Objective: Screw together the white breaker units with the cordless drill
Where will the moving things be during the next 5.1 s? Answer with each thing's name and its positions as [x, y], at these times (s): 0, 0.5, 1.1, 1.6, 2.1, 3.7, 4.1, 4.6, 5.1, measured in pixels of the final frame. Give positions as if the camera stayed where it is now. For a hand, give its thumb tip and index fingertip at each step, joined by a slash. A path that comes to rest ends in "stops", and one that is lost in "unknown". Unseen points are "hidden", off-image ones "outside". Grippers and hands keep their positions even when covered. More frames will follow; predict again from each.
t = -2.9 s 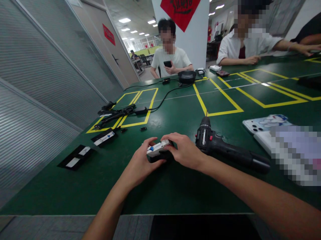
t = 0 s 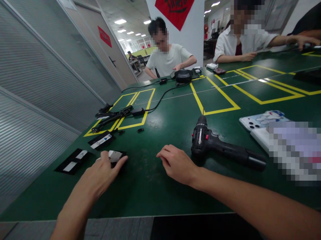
white breaker unit with blue switch: [114, 157] [114, 154] [112, 161] [108, 165] [107, 164] [108, 163] [111, 163] [109, 163] [109, 166]
black mounting bracket: [122, 157] [122, 157] [122, 157] hidden hidden hidden [121, 153] [119, 155] [115, 157]
small black clip: [140, 130] [140, 130] [140, 136] [106, 154] hidden hidden hidden hidden hidden
left hand: [122, 161]/[114, 157] [126, 154]/[110, 146] [95, 149]/[104, 149] unknown
right hand: [163, 159]/[157, 158] [147, 136]/[145, 132] [143, 137]/[141, 138] [112, 155]/[110, 151] [110, 163]/[106, 159] [109, 157]/[114, 155] [113, 159]/[118, 151] [112, 158]/[115, 149] [113, 158]/[112, 150]

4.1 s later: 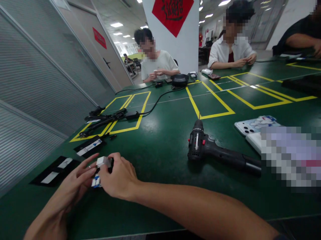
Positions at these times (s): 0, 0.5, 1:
left hand: [100, 171]/[100, 156] [101, 170]/[105, 158] [105, 173]/[106, 161]
right hand: [102, 168]/[108, 159] [101, 167]/[105, 157] [102, 167]/[101, 159]

